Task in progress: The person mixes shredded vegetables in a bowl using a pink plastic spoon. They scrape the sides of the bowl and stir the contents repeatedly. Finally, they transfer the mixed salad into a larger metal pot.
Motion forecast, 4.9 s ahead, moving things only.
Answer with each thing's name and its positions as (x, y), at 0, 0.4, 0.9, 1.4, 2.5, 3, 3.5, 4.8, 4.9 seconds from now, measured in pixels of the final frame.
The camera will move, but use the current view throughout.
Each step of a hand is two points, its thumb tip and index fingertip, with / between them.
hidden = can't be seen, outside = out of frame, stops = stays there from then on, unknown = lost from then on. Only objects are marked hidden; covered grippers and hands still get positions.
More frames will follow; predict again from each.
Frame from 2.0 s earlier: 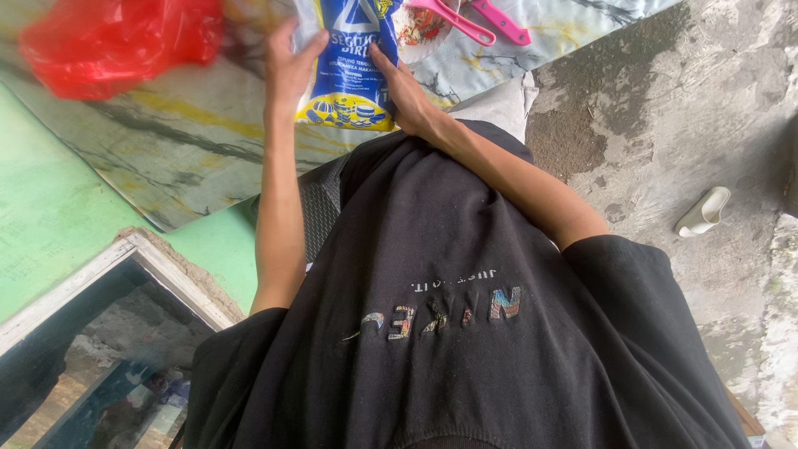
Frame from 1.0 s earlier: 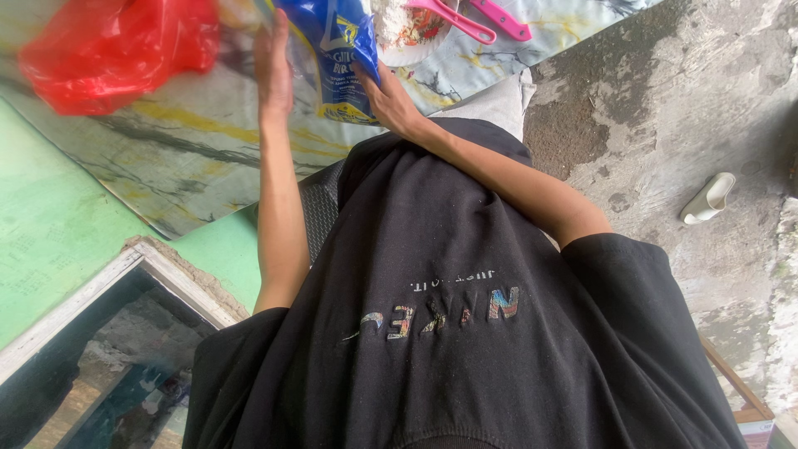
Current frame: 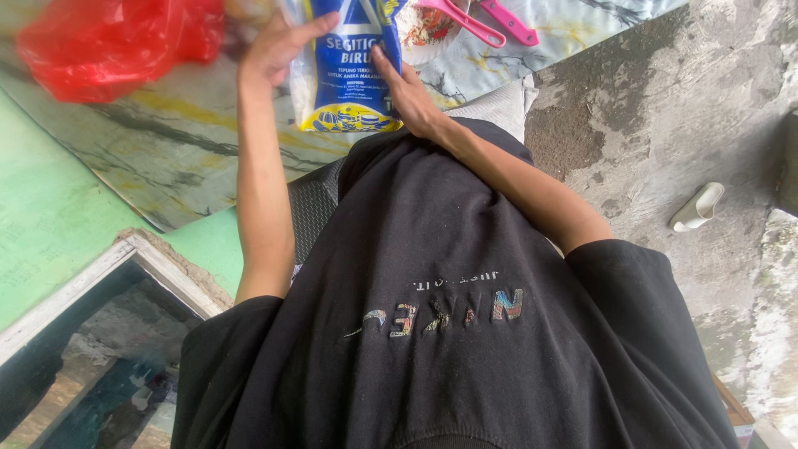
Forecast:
blue and yellow flour bag: (349, 60) (354, 58) (354, 60) (351, 61) (348, 56) (325, 29) (328, 27) (178, 106) (178, 106)
pink plastic spoon: (456, 15) (456, 15) (456, 15) (456, 15) (456, 15) (456, 15) (456, 15) (456, 15) outside
left hand: (332, 26)/(331, 5) (350, 8)/outside (350, 11)/outside (349, 21)/(343, 14) outside outside unknown
right hand: (383, 56)/(368, 66) (390, 46)/(355, 66) (388, 46)/(354, 61) (384, 46)/(360, 63) (382, 51)/(369, 60) (364, 72)/(358, 53) (363, 76)/(357, 49) (452, 15)/outside (459, 20)/outside

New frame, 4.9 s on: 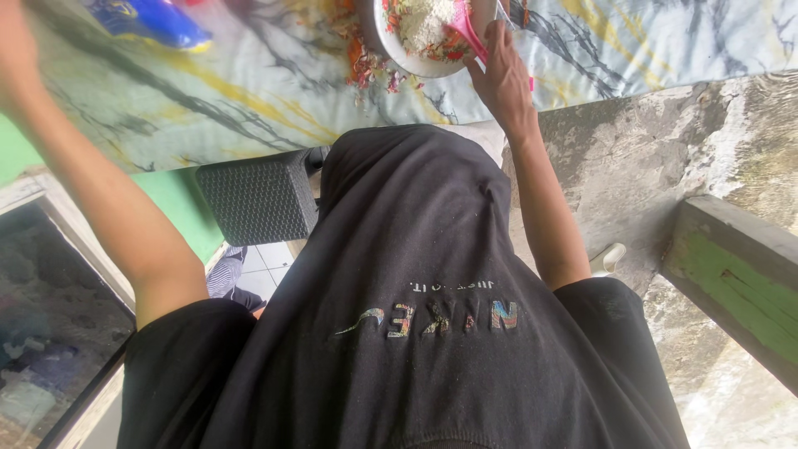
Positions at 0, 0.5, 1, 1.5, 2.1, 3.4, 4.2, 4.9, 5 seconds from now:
pink plastic spoon: (468, 27) (473, 12) (430, 34) (443, 14) (450, 22) (444, 20) outside (443, 31) (441, 31)
left hand: (24, 6)/(13, 5) (43, 25)/(42, 40) (80, 46)/(54, 38) (137, 72)/(119, 64) (285, 60)/(282, 49) (377, 42)/(369, 22) (379, 54)/(371, 27) stops
right hand: (468, 56)/(488, 33) (485, 31)/(481, 17) (461, 51)/(455, 58) (466, 31)/(462, 38) (476, 35)/(473, 41) (473, 47)/(472, 38) outside (476, 48)/(474, 41) (476, 48)/(474, 41)

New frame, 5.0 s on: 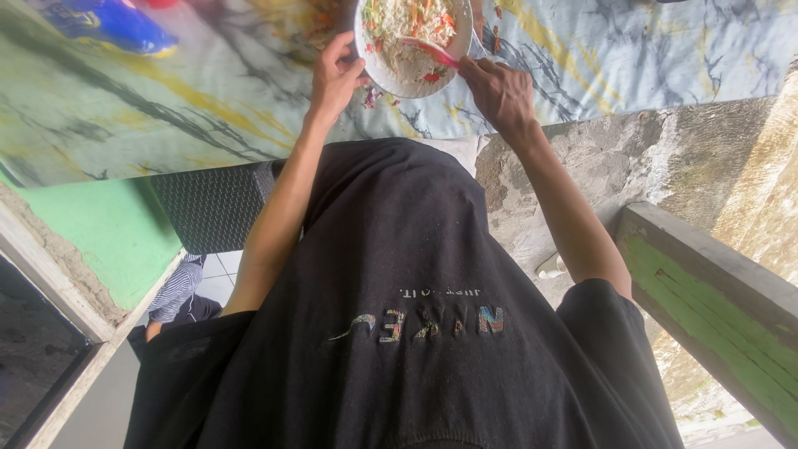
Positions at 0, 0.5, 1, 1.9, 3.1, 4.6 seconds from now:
pink plastic spoon: (431, 51) (460, 1) (431, 34) outside (433, 40) (418, 30)
white bowl of shredded vegetables: (414, 39) (413, 39) (409, 40) (412, 23) (405, 34) (405, 35)
right hand: (463, 71)/(462, 64) (482, 13)/(485, 8) (460, 50)/(452, 43) outside (458, 54)/(462, 51) (438, 41)/(422, 33)

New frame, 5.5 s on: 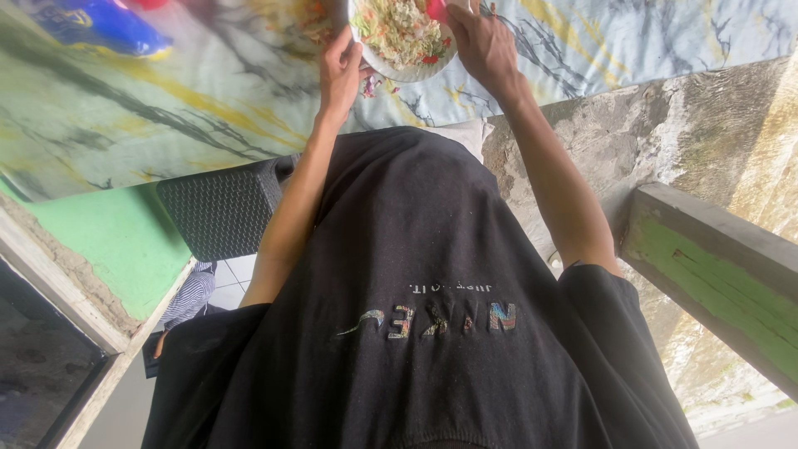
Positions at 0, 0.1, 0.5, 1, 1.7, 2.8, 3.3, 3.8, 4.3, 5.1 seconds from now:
pink plastic spoon: (436, 10) (438, 12) (427, 42) (440, 17) (443, 48) (431, 48) (407, 39) (404, 31) (414, 14) outside
left hand: (359, 44)/(357, 20) (359, 45)/(355, 19) (360, 48)/(358, 23) (363, 49)/(361, 26) (361, 49)/(359, 26) (361, 48)/(359, 23) (361, 46)/(366, 30) stops
right hand: (454, 16)/(450, 12) (456, 22)/(454, 23) (452, 65)/(450, 57) (470, 40)/(469, 33) (469, 67)/(464, 62) (451, 65)/(456, 73) (426, 57)/(427, 65) (429, 53)/(430, 60) (433, 33)/(434, 44) outside

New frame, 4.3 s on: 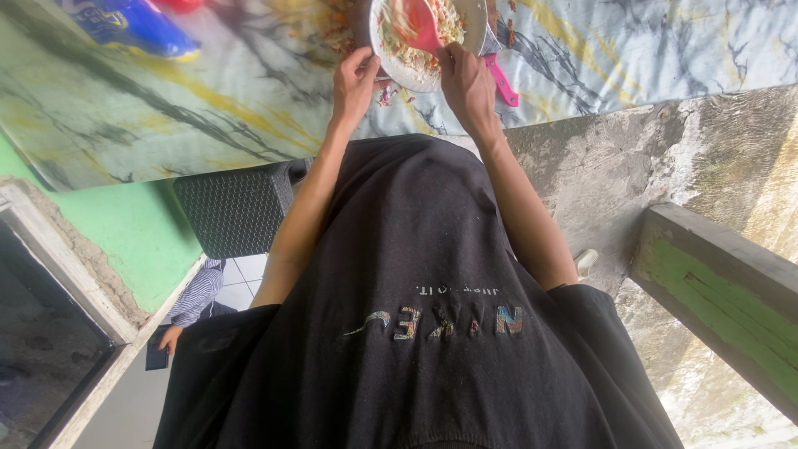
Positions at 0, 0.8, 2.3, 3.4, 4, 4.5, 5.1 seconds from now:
pink plastic spoon: (425, 31) outside (445, 31) stops
knife with pink handle: (491, 57) (491, 57) (510, 41) (520, 54) (539, 36) (538, 39) (536, 53)
left hand: (378, 59)/(384, 52) (380, 59)/(383, 47) (373, 56)/(383, 62) (378, 68)/(384, 69) (381, 66)/(381, 72) (382, 66)/(380, 74) (382, 67)/(379, 67)
right hand: (444, 48)/(444, 59) (472, 6)/(476, 5) (506, 92)/(507, 79) (499, 87)/(501, 90) (504, 73)/(505, 78) (510, 64)/(501, 78) (505, 76)/(501, 80)

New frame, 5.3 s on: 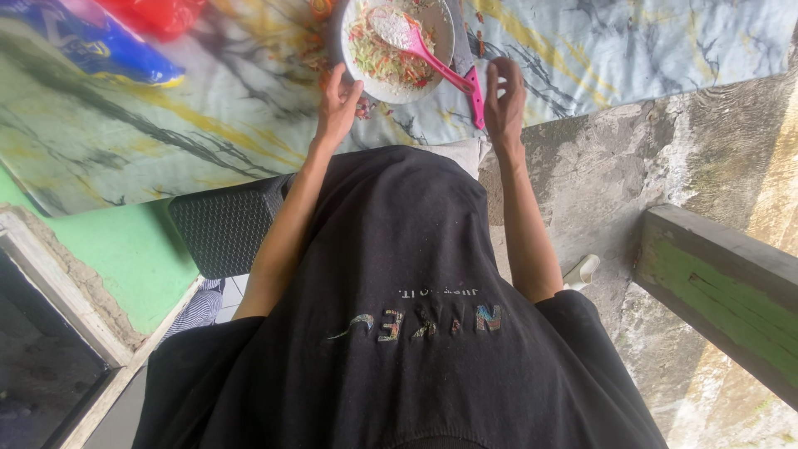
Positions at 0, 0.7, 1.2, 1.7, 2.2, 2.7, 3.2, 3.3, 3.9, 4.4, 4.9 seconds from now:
pink plastic spoon: (418, 47) (436, 13) (411, 23) (415, 61) (437, 34) (419, 35) (418, 72) (416, 77) (421, 50) (417, 30) (441, 62)
white bowl of shredded vegetables: (398, 44) (398, 40) (401, 38) (401, 44) (397, 54) (398, 58) (397, 61) (396, 60) (399, 61) (403, 61) (416, 68)
left hand: (360, 84)/(346, 63) (361, 84)/(351, 64) (362, 80)/(361, 71) (363, 80)/(356, 75) (347, 69)/(337, 37) (347, 66)/(339, 36) (348, 71)/(342, 53) (347, 72)/(342, 54) (349, 71)/(345, 52) (353, 69)/(352, 54) (367, 81)/(370, 66)
right hand: (488, 71)/(484, 70) (462, 46)/(456, 36) (438, 49)/(436, 49) (437, 78)/(440, 73) (463, 53)/(469, 62) (439, 47)/(441, 50) (450, 92)/(443, 83) (448, 99)/(443, 93) (452, 66)/(455, 68) (441, 44)/(432, 38) (462, 91)/(466, 65)

